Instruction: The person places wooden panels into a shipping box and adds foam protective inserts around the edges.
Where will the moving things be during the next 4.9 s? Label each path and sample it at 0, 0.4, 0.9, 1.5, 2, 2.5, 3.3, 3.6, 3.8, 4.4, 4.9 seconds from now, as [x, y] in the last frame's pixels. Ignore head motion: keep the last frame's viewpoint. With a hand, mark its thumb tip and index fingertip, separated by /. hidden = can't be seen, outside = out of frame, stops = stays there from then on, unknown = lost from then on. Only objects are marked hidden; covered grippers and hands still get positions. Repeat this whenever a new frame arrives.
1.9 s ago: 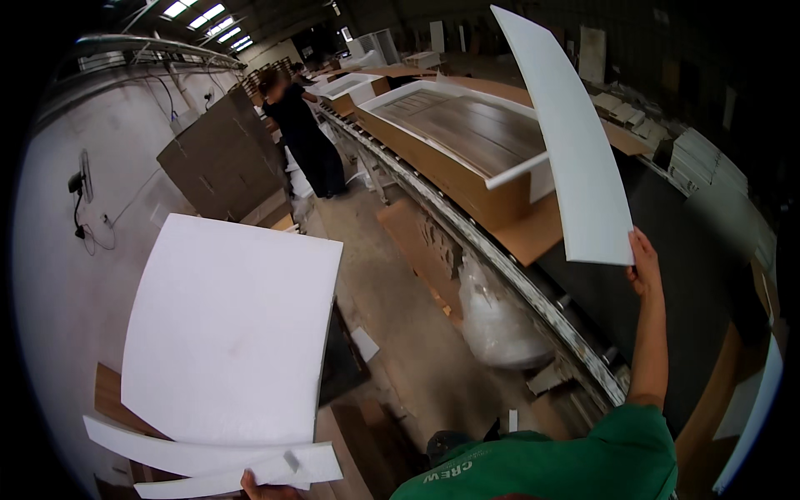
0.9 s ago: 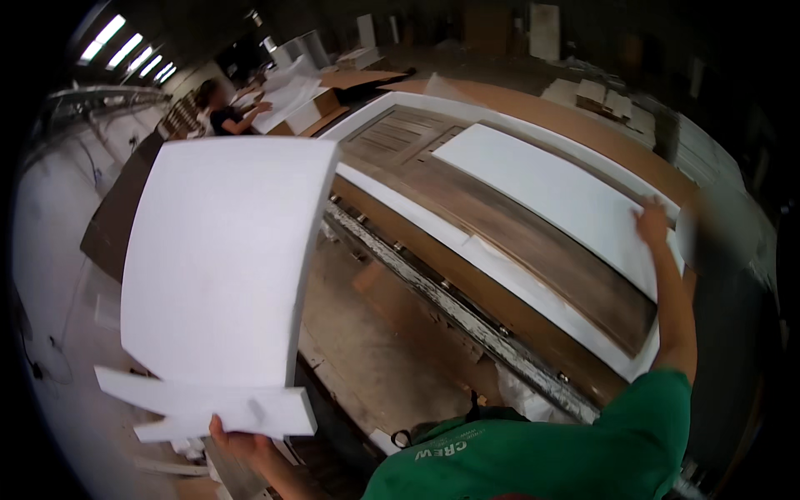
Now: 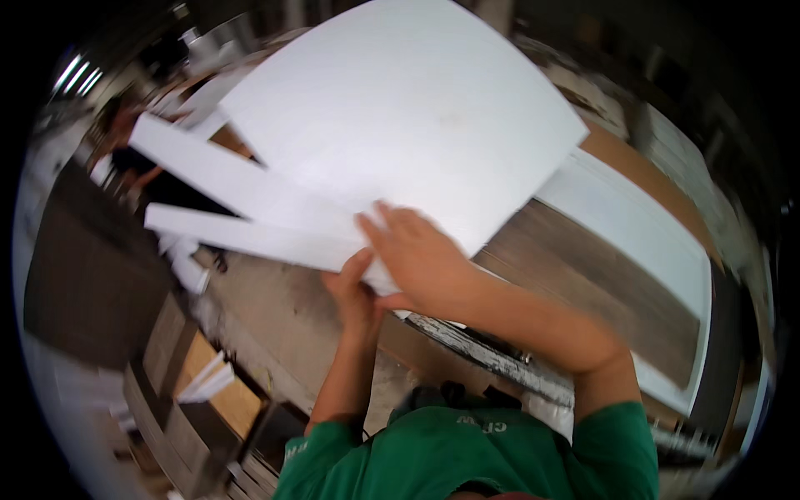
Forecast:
large square white foam sheet: [406, 119] [454, 177] [349, 132] [398, 144] [453, 156] [503, 182] [378, 96] [386, 105] [385, 121] [444, 169] [461, 190]
flat white foam strip: [250, 190] [517, 167] [603, 274] [604, 286] [566, 331] [573, 342] [622, 322] stops
narrow white foam strip: [256, 237] [463, 197] [641, 293] [633, 304] [619, 338] [638, 316] [586, 219] [516, 218] [534, 217] [554, 225] [558, 227]
left hand: [348, 257]/[335, 232] [358, 261]/[343, 241] [309, 229]/[314, 224] [325, 229]/[333, 220] [437, 210]/[432, 212] [495, 239]/[484, 248] [356, 189]/[351, 173] [348, 180]/[347, 164] [348, 189]/[350, 175] [353, 159]/[347, 178] [359, 159]/[356, 167]
right hand: [383, 303]/[369, 225] [509, 271]/[517, 216] [661, 372]/[671, 334] [663, 375]/[673, 343] [677, 391]/[675, 364] [675, 395]/[681, 378] [579, 300]/[595, 261] [497, 287]/[523, 259] [509, 282]/[535, 259] [534, 295]/[550, 276] [541, 299]/[553, 281]

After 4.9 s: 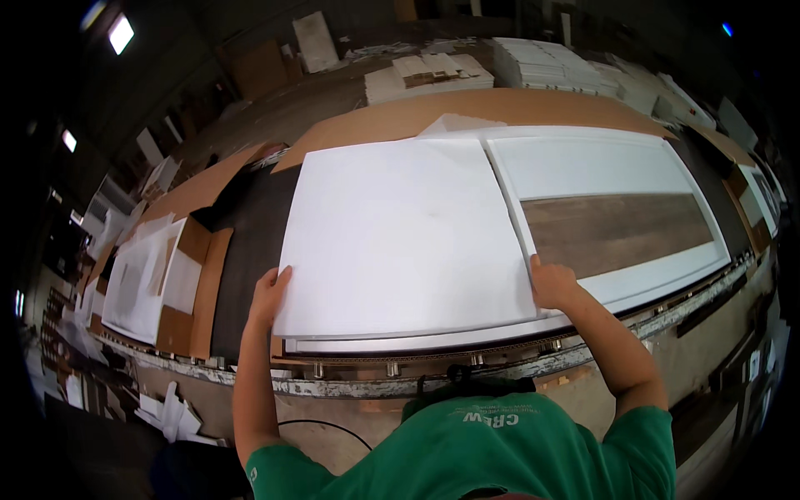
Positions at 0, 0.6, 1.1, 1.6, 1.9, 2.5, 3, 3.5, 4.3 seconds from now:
large square white foam sheet: [402, 237] [415, 234] [425, 241] [431, 239] [439, 233] [434, 249] [438, 238] [397, 229] [397, 229]
narrow white foam strip: [515, 212] hidden hidden hidden hidden hidden hidden [538, 220] [547, 228]
left hand: [287, 269]/[289, 276] [312, 268]/[300, 282] [321, 268]/[313, 274] [339, 266]/[320, 267] [380, 196]/[365, 176] [421, 202]/[403, 180] [497, 245]/[493, 218] [531, 212]/[523, 200] [508, 160]/[504, 152]
right hand: [541, 289]/[540, 264] [550, 262]/[549, 268] [549, 278]/[554, 258] [548, 282]/[563, 260] [548, 282]/[553, 246] [539, 290]/[537, 258] [565, 280]/[568, 254] [549, 315]/[548, 311] [583, 304]/[585, 298]

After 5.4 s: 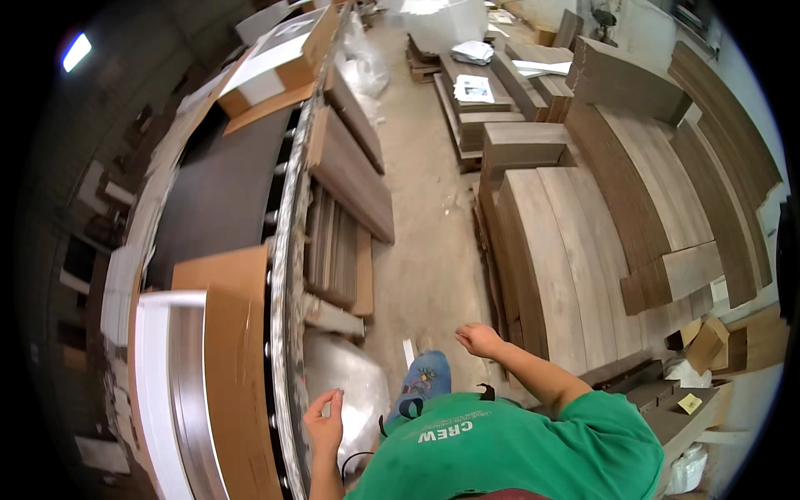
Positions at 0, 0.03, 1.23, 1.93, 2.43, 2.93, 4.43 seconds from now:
narrow wooden plank: [518, 81] [518, 81] [518, 81] [518, 84] [510, 82] [481, 73] [196, 285]
left hand: [333, 396]/[333, 394] [335, 380]/[334, 378] [476, 104]/[477, 109] [531, 109]/[528, 119] [511, 109]/[512, 117] [480, 85]/[483, 91] [175, 315]/[191, 314]
right hand: [459, 340]/[459, 336] [463, 332]/[463, 328] [528, 117]/[527, 120] [540, 126]/[543, 134] [520, 122]/[521, 130] [513, 125]/[518, 132] [216, 225]/[181, 236]

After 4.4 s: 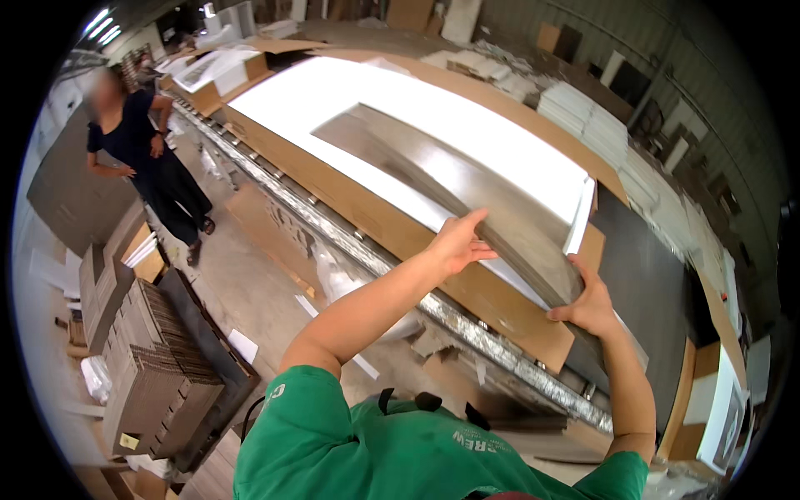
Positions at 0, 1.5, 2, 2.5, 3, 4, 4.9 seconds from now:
narrow wooden plank: [512, 250] [454, 170] [438, 191] [420, 215] [521, 269] stops
left hand: [487, 211]/[488, 226] [390, 163]/[418, 143] [380, 182]/[407, 156] [355, 199]/[382, 177] [348, 153]/[347, 132] [408, 131]/[397, 117] [502, 451]/[496, 447]
right hand: [556, 314]/[573, 257] [489, 222]/[494, 185] [476, 243]/[482, 210] [473, 261]/[478, 238] [526, 256]/[543, 234] [542, 271]/[562, 262] outside

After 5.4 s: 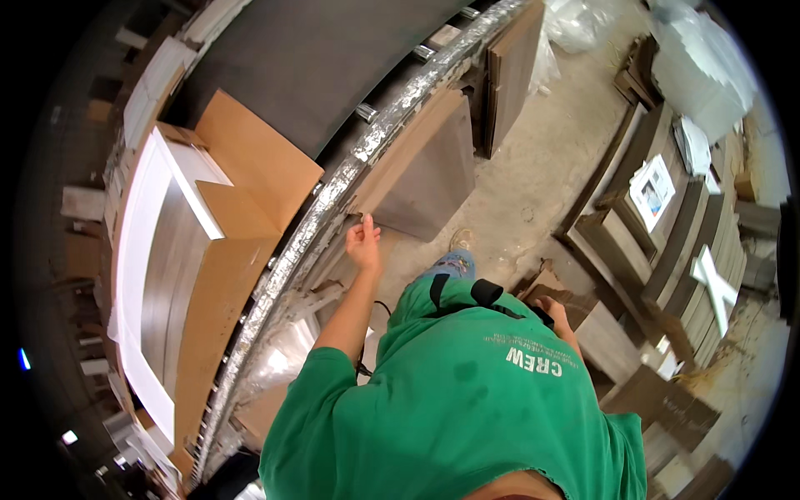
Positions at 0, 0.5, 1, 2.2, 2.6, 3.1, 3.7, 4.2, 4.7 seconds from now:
large wooden panel: [431, 181] [431, 181] [430, 198] [431, 176] [433, 183] [398, 252] [267, 313] [190, 260] [211, 211]
left hand: [367, 217]/[368, 225] [370, 241]/[364, 241] [375, 252]/[373, 259] [410, 221]/[406, 226] [404, 240]/[413, 242] [453, 350]/[460, 333] [347, 464]/[330, 446] [169, 410]/[170, 399] [155, 337]/[158, 331]
right hand: [538, 300]/[539, 298] [572, 169]/[572, 164] [523, 69]/[506, 53] [452, 195]/[448, 195] [469, 192]/[463, 176] [379, 295]/[381, 275] [181, 326]/[171, 289] [183, 128]/[208, 115] [221, 99]/[235, 92]

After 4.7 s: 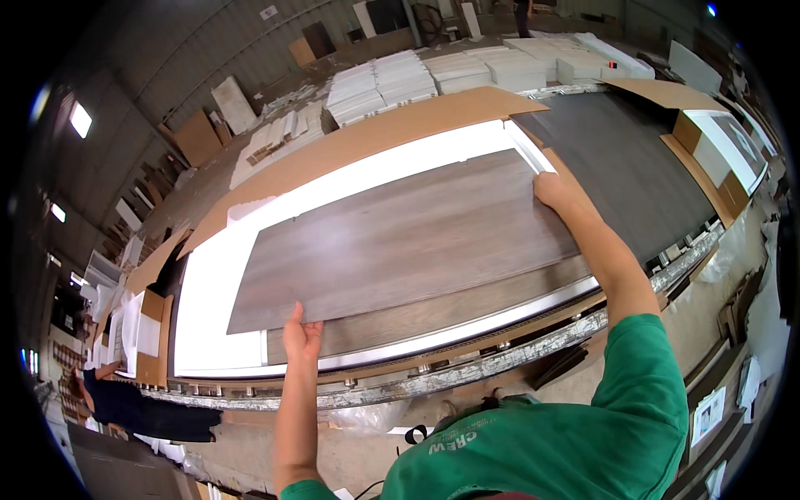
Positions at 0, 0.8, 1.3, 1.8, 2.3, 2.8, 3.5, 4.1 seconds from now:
large wooden panel: [400, 244] [406, 262] [492, 211] stops
left hand: [294, 305]/[298, 302] [273, 295]/[269, 297] [291, 277]/[274, 265] [322, 273]/[309, 256] [525, 367]/[532, 360] [638, 398]/[637, 393] [659, 336]/[653, 334] [679, 368]/[671, 367]
right hand: [530, 181]/[537, 185] [581, 213]/[585, 206] [590, 202]/[594, 188] [623, 343]/[633, 332] [624, 415]/[632, 408] [663, 433]/[662, 434] [683, 422]/[688, 423] [676, 416]/[686, 420]

